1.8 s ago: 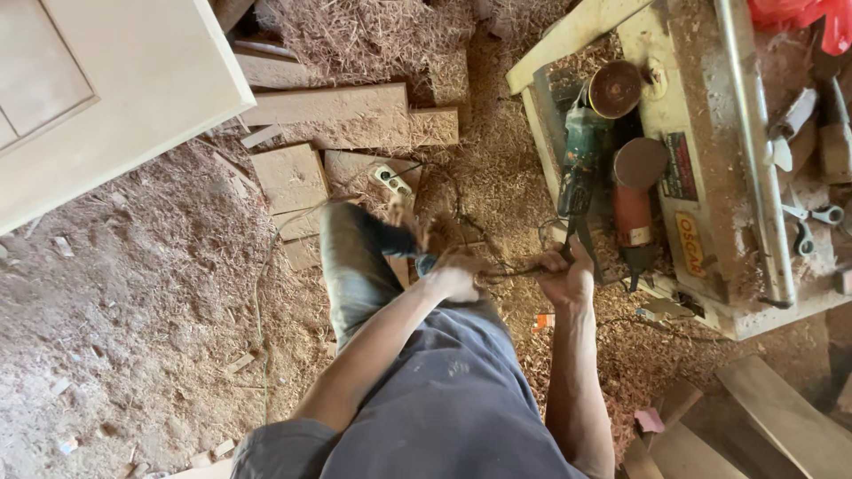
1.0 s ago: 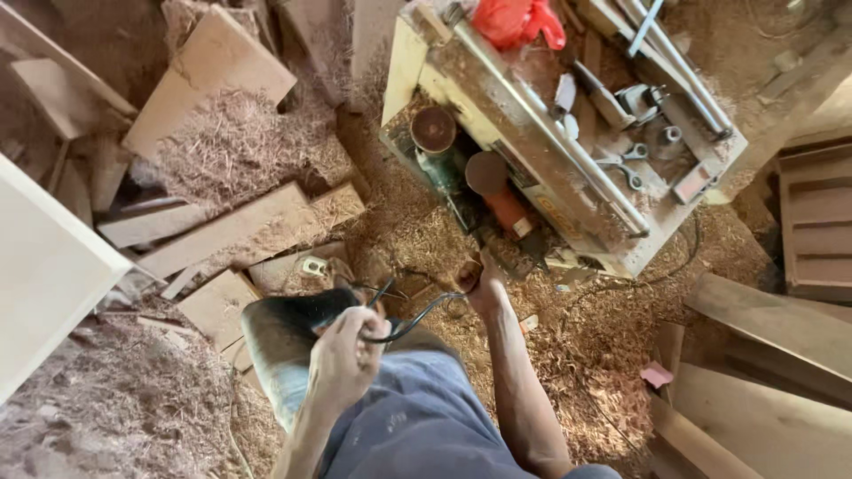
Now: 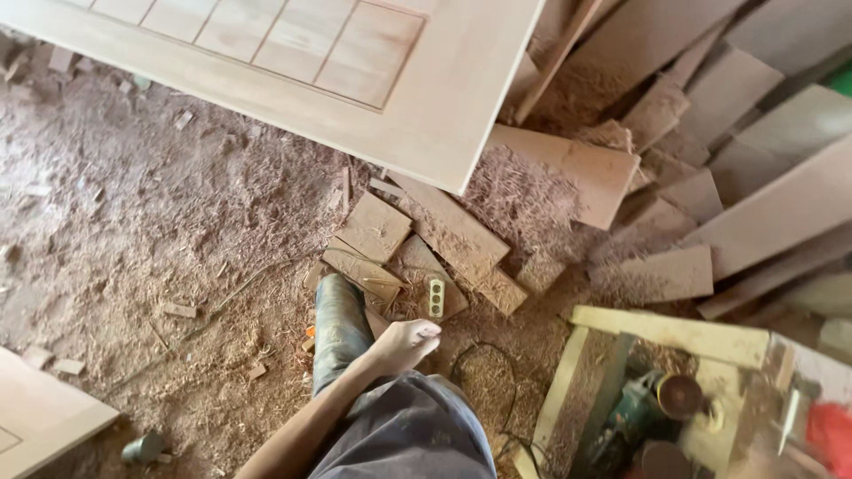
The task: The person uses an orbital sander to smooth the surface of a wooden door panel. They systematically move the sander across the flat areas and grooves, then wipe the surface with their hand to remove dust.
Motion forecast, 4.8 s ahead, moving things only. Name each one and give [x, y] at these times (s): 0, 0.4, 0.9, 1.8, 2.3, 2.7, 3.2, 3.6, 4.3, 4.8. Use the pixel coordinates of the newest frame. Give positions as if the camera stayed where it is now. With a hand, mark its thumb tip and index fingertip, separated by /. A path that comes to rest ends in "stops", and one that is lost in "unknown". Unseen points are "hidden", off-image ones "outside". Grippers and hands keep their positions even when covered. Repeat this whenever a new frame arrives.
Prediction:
small folded piece of sandpaper: hidden [422, 252] [407, 112] [454, 61] outside [465, 2] outside [371, 32] outside [331, 35]
left hand: [437, 338]/[440, 327] [418, 247]/[424, 250] [306, 124]/[316, 125] [282, 53]/[264, 73] [249, 35]/[214, 64] [255, 21]/[233, 50] [219, 23]/[211, 46] [211, 16]/[216, 34] [211, 32]/[215, 38] outside/[222, 25]

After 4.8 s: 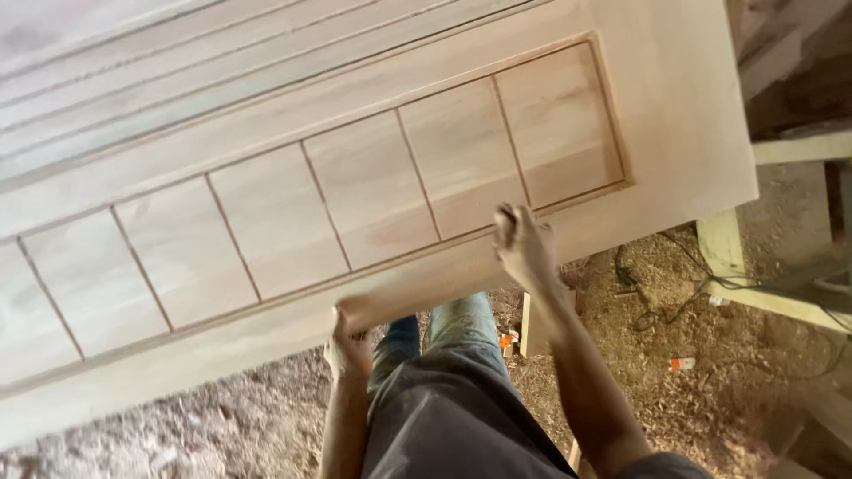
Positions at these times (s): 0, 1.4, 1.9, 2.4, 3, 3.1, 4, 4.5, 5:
small folded piece of sandpaper: [503, 224] [292, 118] [260, 274] [213, 175] [144, 199] [110, 172] outside [75, 319] outside
left hand: [328, 311]/[340, 306] [160, 358]/[180, 350] [100, 362]/[134, 356] [69, 372]/[102, 360] outside/[23, 371] outside/[25, 371] outside/[2, 389] outside outside
right hand: [500, 221]/[501, 221] [296, 123]/[303, 116] [263, 267]/[271, 263] [213, 178]/[216, 168] [136, 196]/[150, 196] [103, 171]/[115, 168] outside [60, 321]/[77, 318] outside

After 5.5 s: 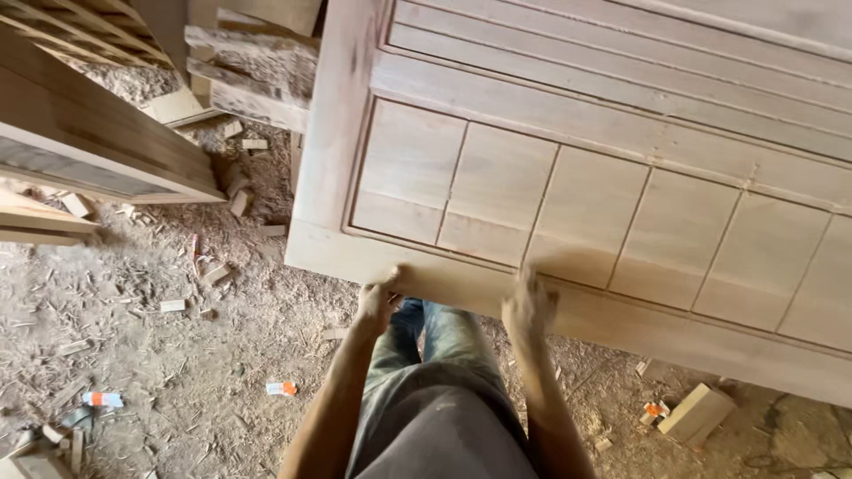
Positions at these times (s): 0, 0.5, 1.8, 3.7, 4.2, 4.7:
small folded piece of sandpaper: [520, 277] [446, 211] [430, 182] [797, 133] outside outside
left hand: [392, 269]/[394, 269] [346, 252]/[352, 255] [365, 232]/[367, 239] unknown
right hand: [520, 273]/[528, 258] [444, 206]/[450, 207] [429, 180]/[439, 185] [814, 144]/[812, 135] outside outside

